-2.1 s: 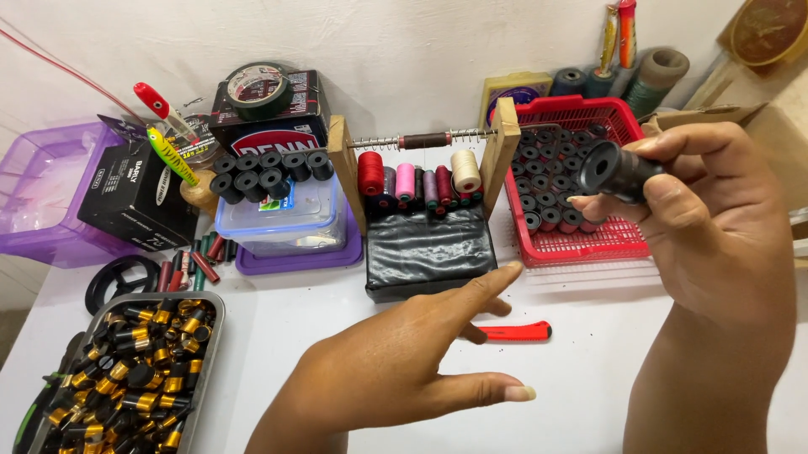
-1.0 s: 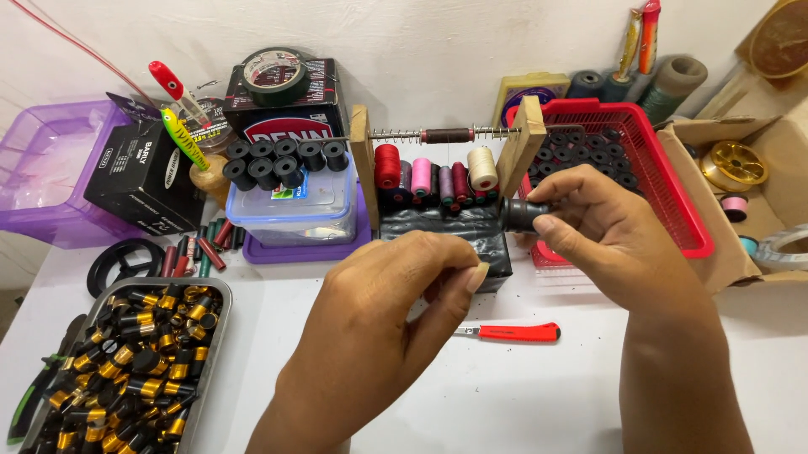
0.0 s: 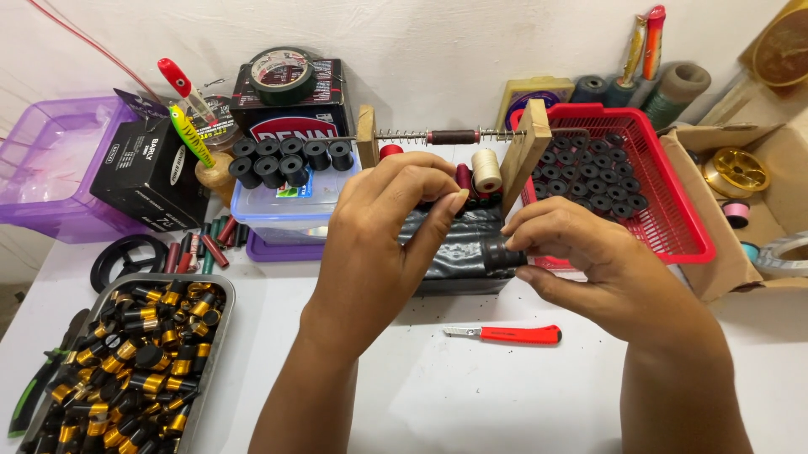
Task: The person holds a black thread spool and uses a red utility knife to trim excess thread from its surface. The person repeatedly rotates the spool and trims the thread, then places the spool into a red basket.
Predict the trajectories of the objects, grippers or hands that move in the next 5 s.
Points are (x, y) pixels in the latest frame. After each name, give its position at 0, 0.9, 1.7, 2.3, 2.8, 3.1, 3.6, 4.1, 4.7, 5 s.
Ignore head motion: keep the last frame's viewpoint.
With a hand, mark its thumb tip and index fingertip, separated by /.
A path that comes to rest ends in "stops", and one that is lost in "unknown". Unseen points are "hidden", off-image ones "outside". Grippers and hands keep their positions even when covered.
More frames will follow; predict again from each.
black thread spool: (504, 253) (547, 254) (677, 193) (651, 166) (605, 176) (568, 189) (511, 227) (493, 252) (499, 260) (508, 262)
left hand: (458, 196)/(451, 201) (484, 191)/(475, 200) (528, 235)/(525, 253) (533, 304)/(519, 225) (537, 371)/(525, 298) (494, 333)/(490, 329) (457, 279)/(452, 274) (434, 221)/(429, 224) (440, 189)/(438, 195) (449, 191)/(445, 196)
right hand: (520, 278)/(513, 254) (565, 283)/(564, 255) (723, 217)/(713, 176) (685, 176)/(686, 154) (629, 184)/(627, 165) (589, 199)/(590, 176) (527, 242)/(522, 218) (510, 270)/(501, 236) (516, 286)/(505, 247) (525, 287)/(514, 250)

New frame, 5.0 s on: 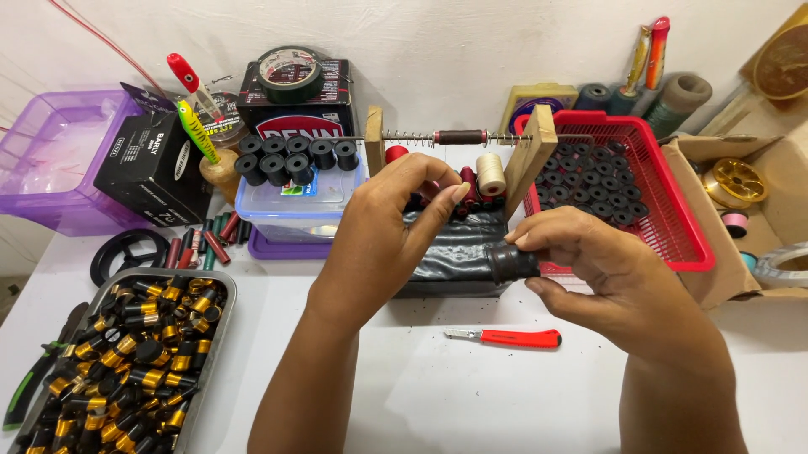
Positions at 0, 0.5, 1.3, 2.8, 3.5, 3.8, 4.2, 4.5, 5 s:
black thread spool: (514, 262) (574, 275) (686, 206) (532, 217) (499, 243) (502, 250) (504, 253) (510, 259) (585, 277)
left hand: (460, 191)/(455, 196) (502, 220)/(500, 228) (541, 286)/(542, 273) (494, 278)/(486, 281) (456, 216)/(453, 222) (458, 209)/(452, 210) (455, 192)/(452, 198) (457, 184)/(453, 193) (484, 197)/(485, 209)
right hand: (530, 288)/(520, 250) (597, 304)/(602, 254) (714, 237)/(736, 185) (543, 237)/(544, 206) (511, 270)/(506, 236) (519, 264)/(507, 249) (521, 275)/(511, 244) (524, 283)/(520, 256) (613, 306)/(619, 263)

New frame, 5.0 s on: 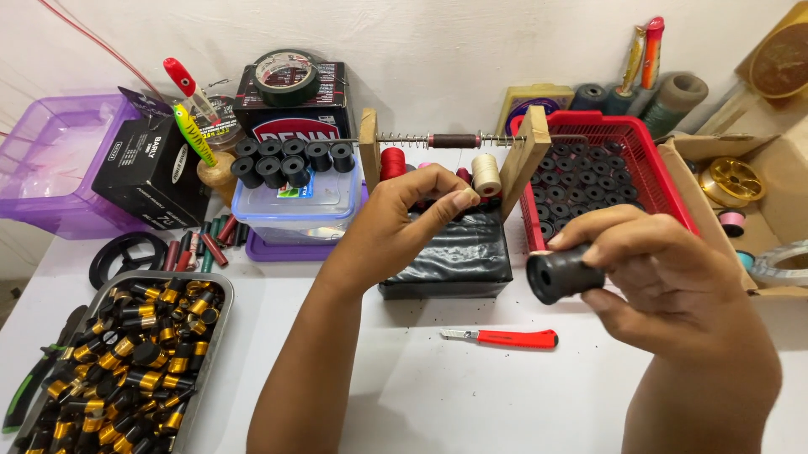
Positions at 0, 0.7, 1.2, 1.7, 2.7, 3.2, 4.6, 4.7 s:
black thread spool: (564, 274) (690, 201) (669, 158) (588, 165) (482, 249) (482, 264) (533, 281) (533, 281)
left hand: (466, 196)/(469, 208) (502, 230)/(502, 241) (515, 263)/(514, 266) (515, 304)/(506, 294) (423, 195)/(422, 203) (416, 173)/(418, 178) (450, 178)/(448, 194) (451, 178)/(447, 194)
right hand: (592, 301)/(596, 259) (736, 227)/(738, 184) (701, 174)/(711, 150) (610, 172)/(613, 154) (499, 263)/(491, 235) (501, 279)/(493, 252) (553, 305)/(548, 274) (553, 306)/(548, 273)

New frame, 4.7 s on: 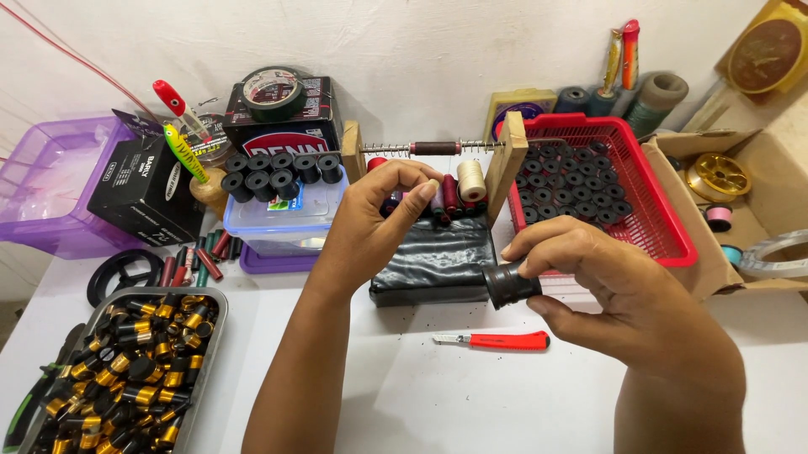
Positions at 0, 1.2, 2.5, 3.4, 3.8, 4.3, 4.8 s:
black thread spool: (511, 284) (537, 232) (532, 223) (535, 214) (547, 201) (554, 194) (543, 198)
left hand: (430, 187)/(427, 203) (509, 246)/(515, 219) (509, 228)/(513, 223) (508, 227)/(513, 209) (497, 219)/(514, 220) (511, 229)/(506, 244) (513, 231)/(510, 225)
right hand: (532, 307)/(524, 276) (563, 243)/(559, 217) (545, 246)/(532, 213) (537, 244)/(542, 192) (547, 230)/(557, 185) (550, 228)/(571, 180) (568, 218)/(568, 197)

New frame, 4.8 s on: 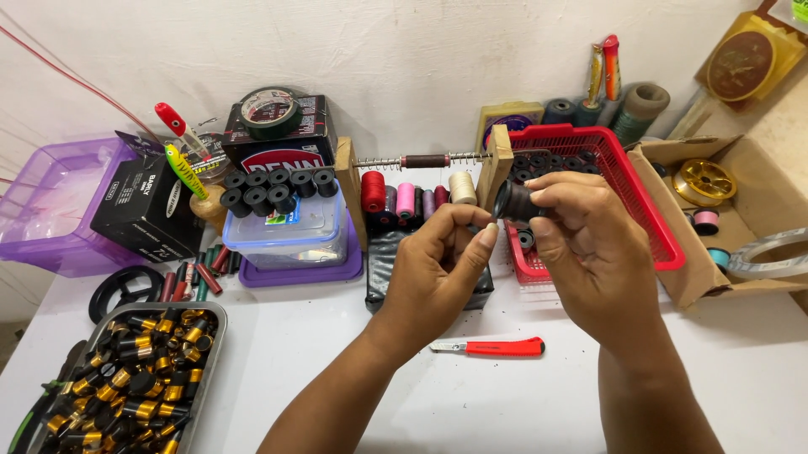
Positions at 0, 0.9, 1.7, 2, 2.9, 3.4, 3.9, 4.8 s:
black thread spool: (518, 203) (507, 221) (502, 222) (510, 220) (511, 226) (524, 214) (522, 223) (523, 224)
left hand: (492, 236)/(490, 230) (475, 224)/(486, 222) (485, 235)/(486, 213) (488, 238)/(490, 214) (486, 234)/(492, 219) (503, 255)/(496, 234) (484, 304)/(460, 208) (479, 244)/(504, 225)
right hand: (542, 222)/(541, 202) (510, 237)/(508, 202) (501, 252)/(519, 201) (512, 250)/(528, 199) (514, 246)/(510, 213) (530, 240)/(541, 193) (529, 249)/(540, 196) (528, 247)/(528, 207)

